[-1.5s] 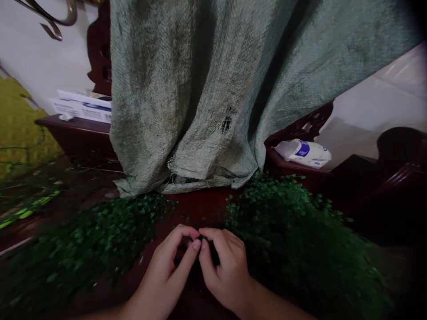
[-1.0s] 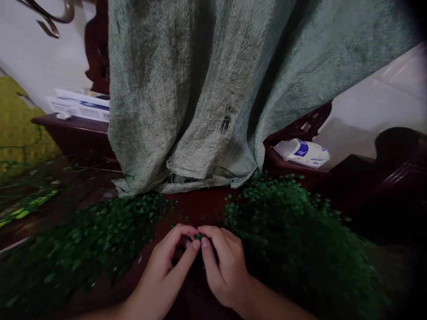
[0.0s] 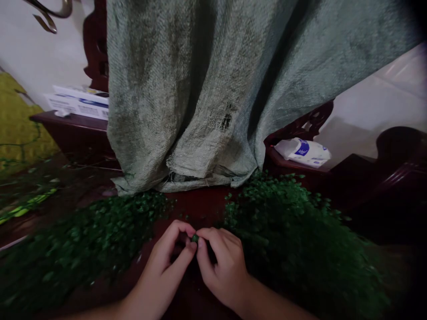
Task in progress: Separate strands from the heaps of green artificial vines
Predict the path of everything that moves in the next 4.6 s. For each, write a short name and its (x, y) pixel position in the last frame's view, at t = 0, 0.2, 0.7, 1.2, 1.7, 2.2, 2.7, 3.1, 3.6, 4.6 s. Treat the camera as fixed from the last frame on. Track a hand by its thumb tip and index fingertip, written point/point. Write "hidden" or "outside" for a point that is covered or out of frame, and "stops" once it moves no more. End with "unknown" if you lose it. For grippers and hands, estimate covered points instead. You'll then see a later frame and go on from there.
left hand: (194, 237)/(195, 235) (194, 235)/(195, 240) (192, 239)/(189, 250) (196, 236)/(197, 236) (193, 231)/(195, 244) (189, 232)/(192, 229) (194, 231)/(195, 236) (194, 231)/(193, 241) (190, 232)/(191, 243) (193, 231)/(194, 235)

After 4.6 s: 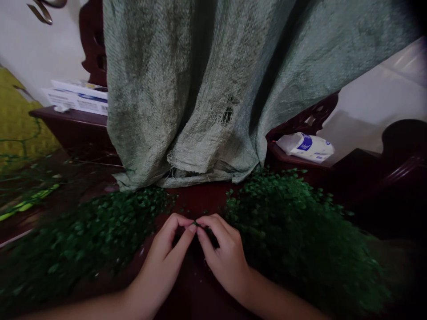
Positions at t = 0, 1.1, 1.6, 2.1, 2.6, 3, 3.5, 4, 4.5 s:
left hand: (194, 225)/(196, 229) (193, 223)/(193, 234) (195, 226)/(198, 228) (195, 224)/(196, 235) (192, 223)/(193, 234) (194, 223)/(195, 236) (194, 223)/(196, 236) (195, 225)/(195, 237) (190, 223)/(191, 220)
right hand: (201, 229)/(194, 227) (197, 234)/(191, 230) (202, 229)/(194, 224) (201, 230)/(193, 225) (200, 230)/(195, 229) (200, 231)/(196, 237) (199, 233)/(197, 243) (201, 234)/(199, 250) (197, 233)/(193, 234)

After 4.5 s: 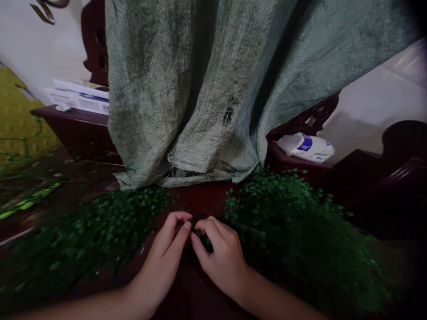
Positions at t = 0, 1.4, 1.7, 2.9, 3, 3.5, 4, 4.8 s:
green artificial vine strand: (194, 228) (195, 224) (197, 225) (197, 240) (197, 239) (197, 225) (198, 224) (199, 227)
left hand: (190, 222)/(192, 219) (194, 227)/(192, 215) (196, 226)/(199, 217) (207, 241)/(208, 246) (206, 237)/(207, 245) (198, 227)/(198, 235) stops
right hand: (197, 232)/(193, 233) (203, 235)/(193, 230) (202, 233)/(195, 225) (204, 220)/(207, 248) (205, 219)/(207, 247) (203, 232)/(196, 226) (205, 223)/(201, 236) (207, 228)/(197, 222)

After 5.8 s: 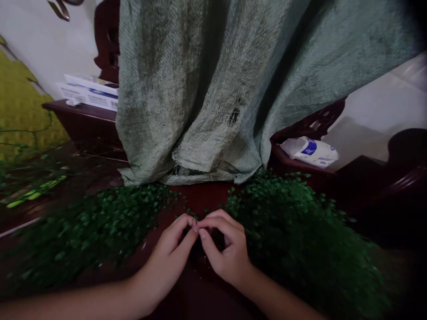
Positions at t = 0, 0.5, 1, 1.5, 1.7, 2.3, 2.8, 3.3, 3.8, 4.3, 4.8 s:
left hand: (201, 226)/(200, 235) (203, 227)/(201, 237) (198, 221)/(198, 231) (199, 222)/(194, 235) (200, 222)/(198, 233) (202, 226)/(203, 234) (201, 226)/(202, 235) (198, 223)/(199, 235) (196, 222)/(197, 232) (193, 218)/(193, 228) (215, 238)/(199, 239)
right hand: (204, 231)/(197, 230) (207, 224)/(202, 228) (201, 228)/(191, 220) (199, 225)/(192, 220) (200, 222)/(197, 224) (203, 219)/(210, 237) (210, 212)/(209, 227) (205, 218)/(200, 214) (205, 229)/(199, 223) (201, 230)/(195, 230) (204, 232)/(201, 223)

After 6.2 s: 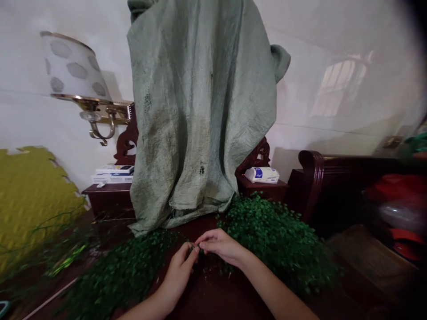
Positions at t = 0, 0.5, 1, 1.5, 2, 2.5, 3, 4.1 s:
right hand: (199, 247)/(196, 245) (198, 250)/(195, 246) (194, 247)/(198, 248) (194, 242)/(200, 252) (197, 240)/(203, 255) (196, 237)/(203, 255) (198, 243)/(199, 248) (201, 244)/(204, 234)

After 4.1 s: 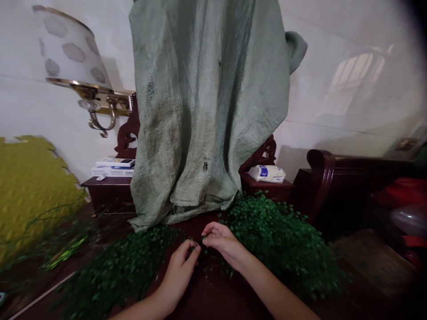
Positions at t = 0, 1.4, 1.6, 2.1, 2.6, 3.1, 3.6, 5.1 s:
left hand: (202, 245)/(200, 253) (198, 244)/(199, 248) (198, 244)/(199, 247) (199, 245)/(199, 248) (201, 246)/(199, 247) (200, 242)/(199, 256) (201, 247)/(200, 244) (203, 252)/(202, 251)
right hand: (203, 243)/(206, 233) (202, 239)/(198, 242) (199, 252)/(197, 243) (197, 252)/(197, 244) (201, 249)/(199, 241) (197, 250)/(202, 246) (196, 244)/(202, 246) (199, 247)/(203, 248)

